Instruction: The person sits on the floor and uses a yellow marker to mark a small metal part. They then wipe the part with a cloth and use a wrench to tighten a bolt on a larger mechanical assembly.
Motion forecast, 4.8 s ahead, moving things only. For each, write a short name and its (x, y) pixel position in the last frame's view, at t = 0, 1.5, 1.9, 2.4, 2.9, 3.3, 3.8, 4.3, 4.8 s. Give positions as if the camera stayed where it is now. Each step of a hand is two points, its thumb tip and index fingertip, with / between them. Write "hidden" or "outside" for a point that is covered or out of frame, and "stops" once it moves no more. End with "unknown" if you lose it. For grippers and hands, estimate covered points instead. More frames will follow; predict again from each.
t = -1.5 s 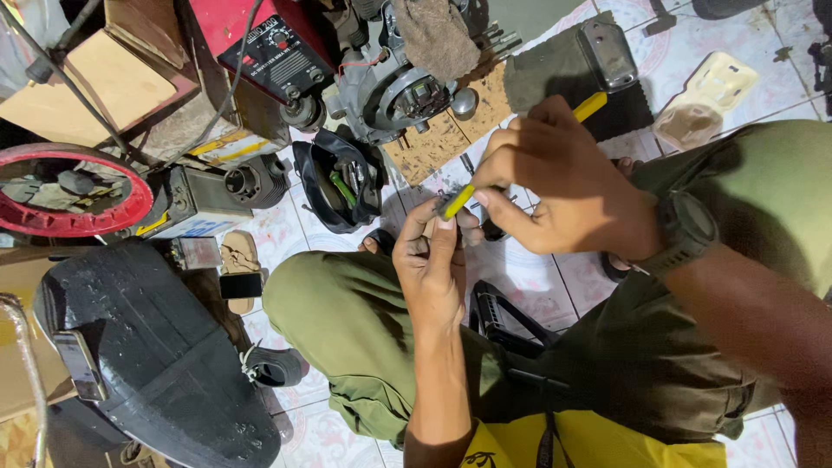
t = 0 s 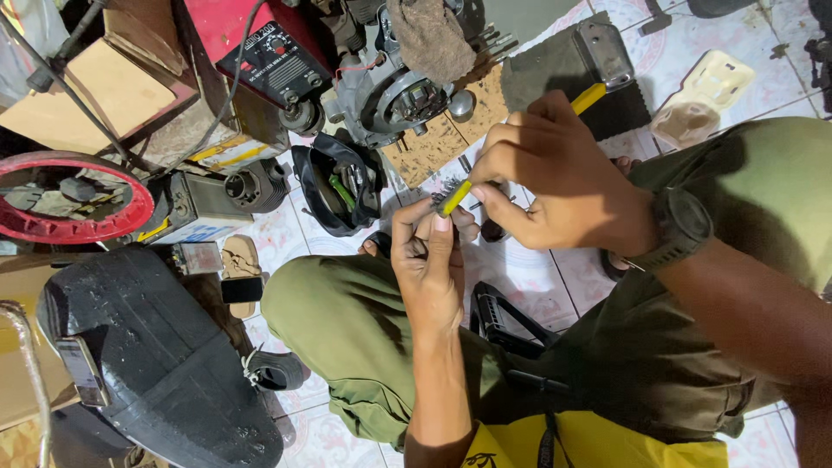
yellow-handled wire brush: (523, 148) (521, 148) (516, 151) (507, 163) (519, 148) (517, 149) (507, 164) (517, 152) (506, 164)
right hand: (473, 189)/(482, 183) (471, 189)/(486, 185) (466, 196)/(480, 187) (464, 207)/(472, 197) (469, 189)/(488, 186) (470, 189)/(483, 178) (464, 207)/(475, 195) (474, 190)/(485, 179) (466, 205)/(475, 195)

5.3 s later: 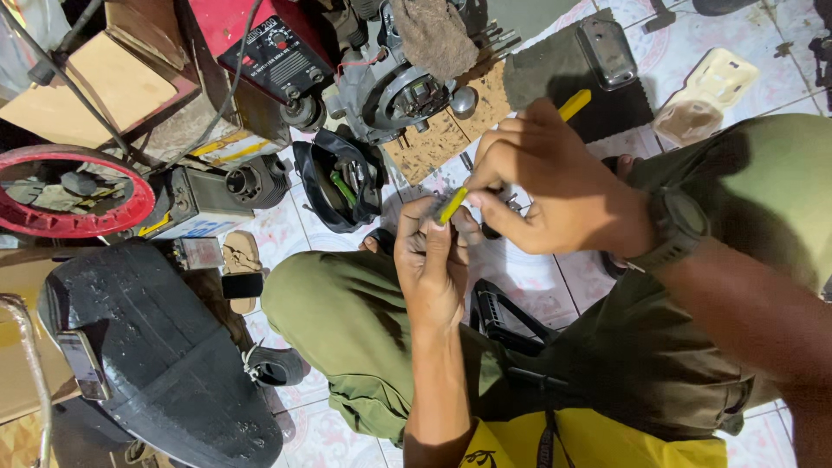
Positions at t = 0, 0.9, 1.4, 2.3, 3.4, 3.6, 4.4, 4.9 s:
right hand: (468, 197)/(482, 194) (470, 194)/(487, 185) (467, 206)/(474, 193) (477, 184)/(489, 177) (468, 204)/(482, 189) (474, 188)/(488, 179) (467, 203)/(485, 195) (465, 204)/(483, 195)

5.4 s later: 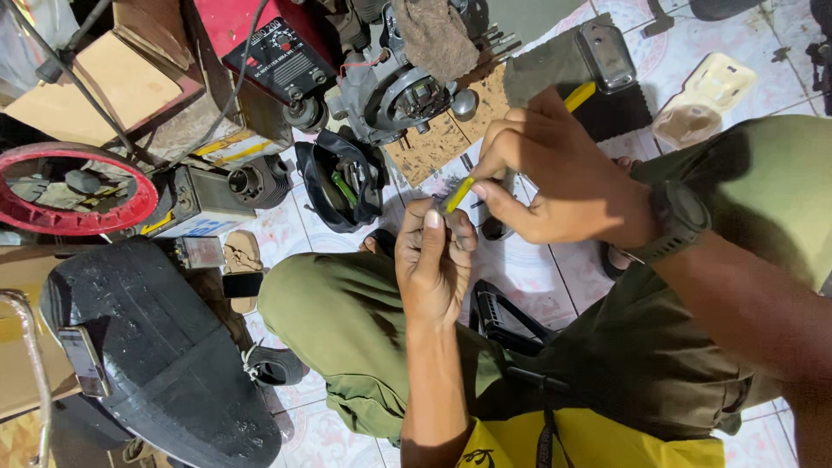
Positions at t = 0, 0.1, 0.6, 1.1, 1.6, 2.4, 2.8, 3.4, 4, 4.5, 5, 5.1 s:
yellow-handled wire brush: (519, 147) (514, 157) (415, 91) (549, 131) (555, 192) stops
small metal bolt: (437, 208) (435, 206) (428, 197) (433, 190) (438, 186) (412, 195) hidden hidden (472, 149) hidden hidden hidden
brown cloth rag: (433, 36) (433, 36) (433, 36) (433, 36) (433, 36) (444, 53) (433, 196) (449, 207) (518, 130) (482, 175) (466, 165) (464, 165)
left hand: (435, 218)/(437, 211) (437, 222)/(436, 207) (424, 210)/(427, 200) (428, 205)/(430, 196) (435, 200)/(437, 193) (407, 209)/(408, 200) (417, 217)/(415, 215) (426, 208)/(437, 201) (454, 155)/(453, 132) (456, 134)/(426, 91) (419, 137)/(436, 160) (413, 123)/(424, 167)
right hand: (473, 187)/(487, 178) (468, 200)/(477, 186) (532, 83)/(537, 76) (572, 148)/(576, 149) (542, 208)/(555, 202) (461, 49)/(467, 31) (452, 201)/(422, 167) (463, 208)/(456, 189) (540, 99)/(517, 112) (488, 146)/(464, 139) (472, 158)/(455, 151) (473, 160)/(456, 150)

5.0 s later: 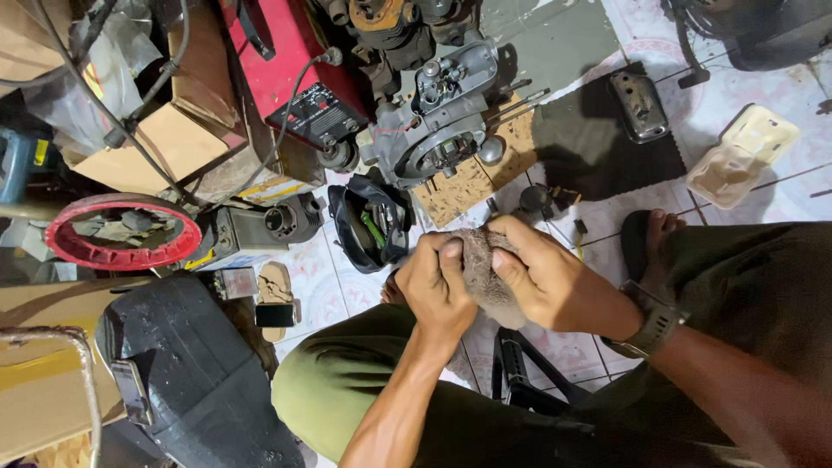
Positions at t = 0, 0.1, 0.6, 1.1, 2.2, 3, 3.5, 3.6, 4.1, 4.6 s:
brown cloth rag: (489, 274) (487, 273) (515, 215) (495, 197) (551, 201) (546, 212) (514, 197) (512, 193) (542, 185) (512, 203)
left hand: (444, 241)/(460, 257) (440, 228)/(448, 261) (371, 246)/(474, 198) (485, 273)/(517, 195) (518, 301)/(533, 246) (411, 284)/(443, 197) (490, 336)/(463, 209) (435, 343)/(447, 208) (363, 267)/(428, 186) (421, 300)/(470, 189)
right hand: (495, 259)/(479, 246) (496, 260)/(480, 245) (538, 199)/(524, 186) (506, 193)/(521, 163) (585, 149)/(557, 151) (562, 128)/(542, 150) (529, 161)/(502, 177) (550, 143)/(520, 169) (583, 188)/(602, 132) (522, 159)/(494, 165)

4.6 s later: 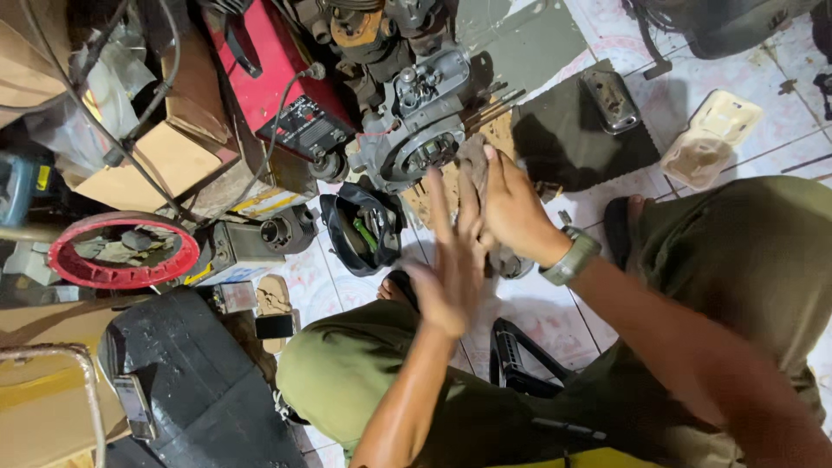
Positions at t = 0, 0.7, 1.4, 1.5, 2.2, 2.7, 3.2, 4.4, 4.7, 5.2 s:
small metal bolt: hidden (496, 180) (457, 217) (408, 215) (379, 196) (448, 205) hidden (485, 176) (475, 186) (471, 188)
brown cloth rag: (476, 175) (491, 200) (493, 225) (488, 220) (416, 111) (429, 95) stops
round metal assembly with spring: (512, 264) (512, 264) (512, 264) (512, 264) (512, 264) (512, 264) (469, 231) (455, 215) (444, 221) (435, 216)
left hand: (398, 267)/(440, 169) (486, 230)/(455, 194) (451, 226)/(442, 218) (416, 217)/(405, 212) (378, 201)/(372, 185) (444, 204)/(438, 192) (496, 245)/(465, 215) (481, 222)/(442, 191) (465, 231)/(428, 190) (455, 228)/(420, 184)
right hand: (489, 143)/(468, 154) (503, 196)/(482, 199) (485, 217)/(465, 213) (480, 177)/(463, 179) (397, 118)/(425, 142) (447, 199)/(449, 197) (458, 175)/(479, 187) (491, 176)/(476, 166) (483, 185)/(471, 178) (480, 193)/(466, 184)

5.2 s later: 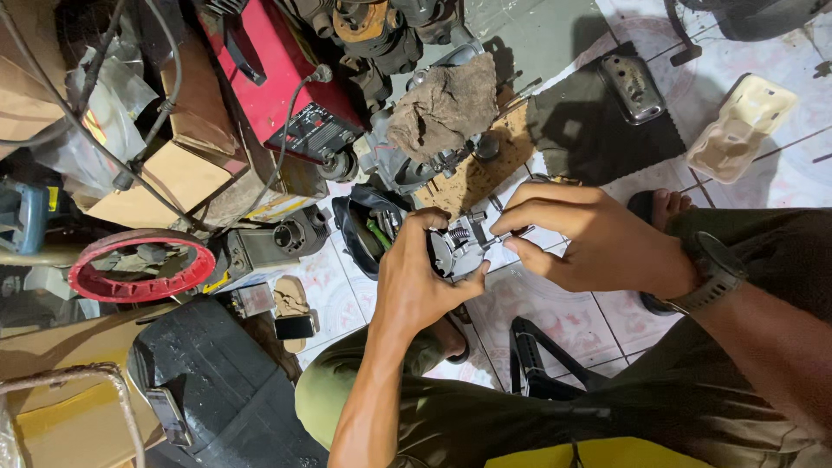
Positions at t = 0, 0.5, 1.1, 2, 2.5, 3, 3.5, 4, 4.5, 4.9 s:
small metal bolt: (501, 238) (498, 235) (492, 241) (505, 242) (502, 234) (498, 229) (499, 224) (479, 221) (455, 217) (451, 215)
round metal assembly with spring: (456, 248) (449, 247) (442, 246) (457, 240) (451, 220) (447, 190) (421, 230) (335, 380) (392, 360) (388, 390)
small silver wrench: hidden hidden hidden hidden hidden (553, 225) (539, 216) (516, 199) (544, 209) (522, 246)
left hand: (481, 269)/(441, 224) (477, 264)/(438, 217) (476, 262)/(436, 213) (478, 268)/(444, 210) (476, 268)/(443, 207) (472, 259)/(439, 199) (470, 264)/(435, 200) (458, 276)/(423, 218) (471, 278)/(416, 220) (469, 276)/(429, 218)
right hand: (512, 245)/(495, 232) (507, 242)/(495, 230) (506, 241)/(496, 231) (516, 212)/(551, 250) (541, 207)/(549, 214) (560, 229)/(565, 226) (531, 236)/(542, 223) (515, 226)/(520, 203) (538, 213)/(526, 209) (519, 260)/(506, 241)

